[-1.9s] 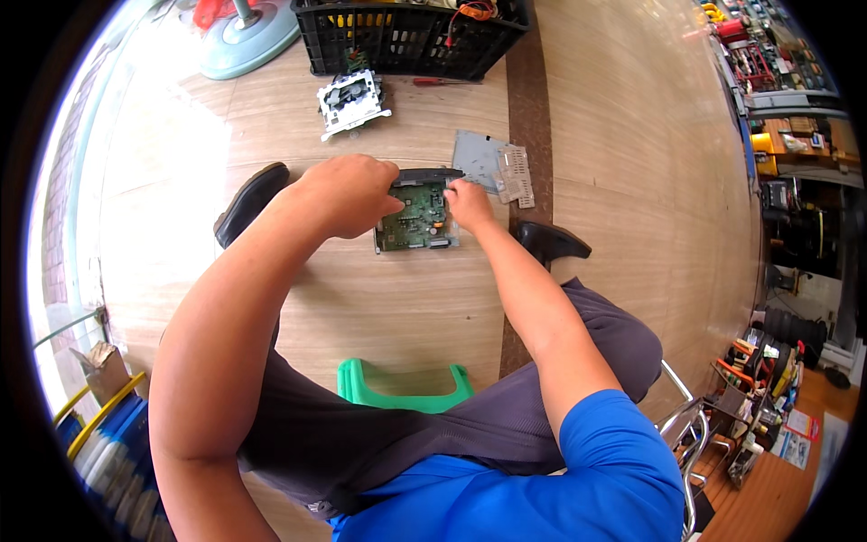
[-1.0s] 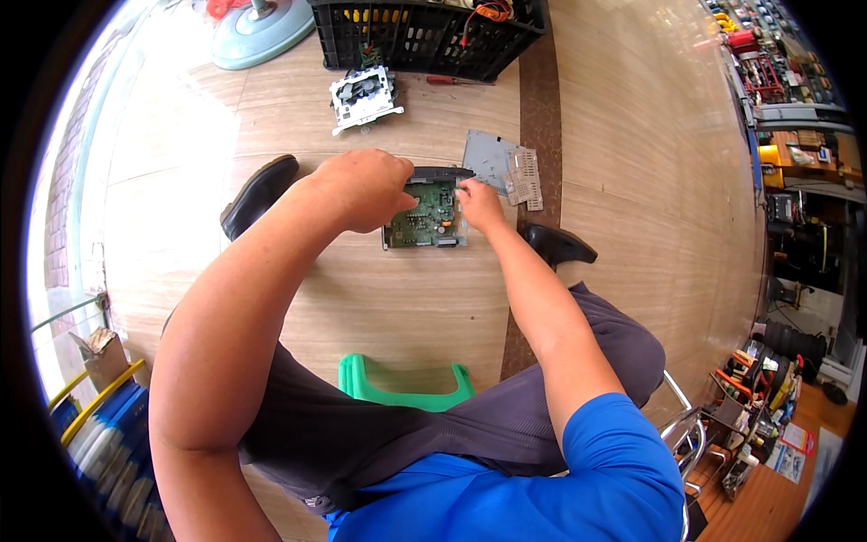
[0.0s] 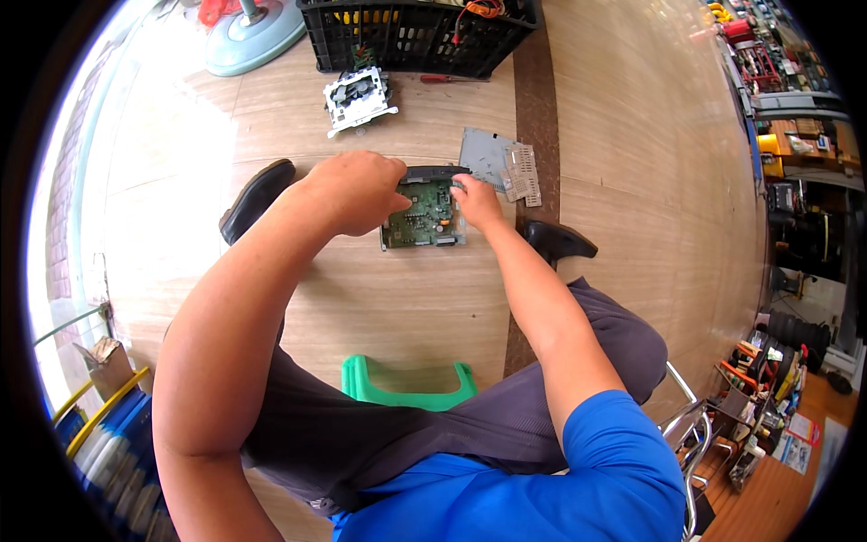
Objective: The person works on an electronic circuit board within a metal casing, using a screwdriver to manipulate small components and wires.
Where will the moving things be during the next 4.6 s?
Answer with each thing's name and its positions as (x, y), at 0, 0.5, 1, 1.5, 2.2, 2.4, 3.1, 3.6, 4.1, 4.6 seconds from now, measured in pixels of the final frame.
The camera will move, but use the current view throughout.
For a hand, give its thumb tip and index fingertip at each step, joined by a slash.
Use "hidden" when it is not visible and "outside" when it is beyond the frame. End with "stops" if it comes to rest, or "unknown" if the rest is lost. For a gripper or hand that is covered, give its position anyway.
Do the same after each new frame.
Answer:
small green-handled screwdriver: (459, 184) (456, 186) (457, 187) (454, 187) (509, 179) (506, 217) hidden hidden hidden hidden
small dark electronic component: hidden hidden hidden hidden hidden hidden hidden hidden (502, 146) (490, 176)
left hand: (396, 204)/(391, 179) (397, 203)/(392, 179) (399, 204)/(393, 179) (397, 205)/(389, 182) (389, 206)/(385, 179) (393, 209)/(390, 180) (388, 228)/(394, 195) (388, 226)/(394, 195) (414, 193)/(416, 167) (481, 165)/(486, 190)
right hand: (453, 190)/(455, 183) (452, 190)/(456, 183) (451, 190)/(457, 183) (449, 191)/(458, 188) (509, 163)/(503, 163) (496, 184)/(495, 185) (490, 182)/(488, 184) (490, 184)/(487, 185) (498, 150)/(502, 152) (493, 186)/(502, 176)

